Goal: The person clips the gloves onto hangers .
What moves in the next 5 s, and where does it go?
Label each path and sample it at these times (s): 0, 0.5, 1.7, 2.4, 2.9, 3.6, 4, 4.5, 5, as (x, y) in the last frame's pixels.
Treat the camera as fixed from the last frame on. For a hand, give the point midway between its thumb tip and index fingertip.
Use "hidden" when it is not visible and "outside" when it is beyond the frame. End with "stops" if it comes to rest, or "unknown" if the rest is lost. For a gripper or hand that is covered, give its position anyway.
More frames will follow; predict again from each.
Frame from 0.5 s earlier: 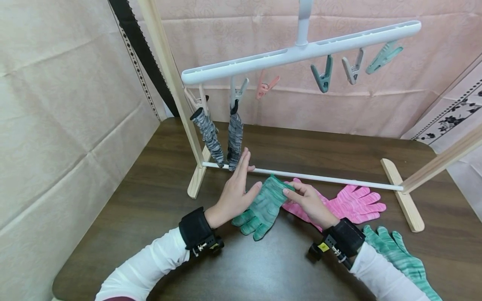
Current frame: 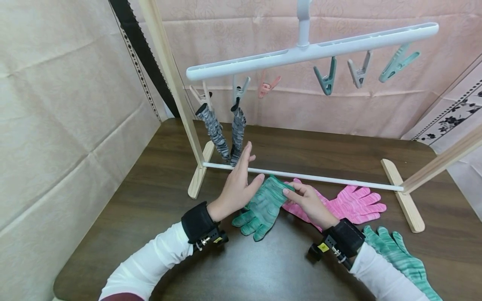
left hand: (255, 158) (260, 150) (261, 123) (264, 109) unknown

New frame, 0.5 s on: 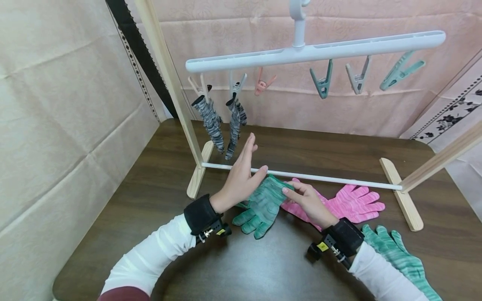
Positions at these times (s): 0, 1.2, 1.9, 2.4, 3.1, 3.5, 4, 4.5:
left hand: (258, 150) (259, 123) (262, 109) unknown

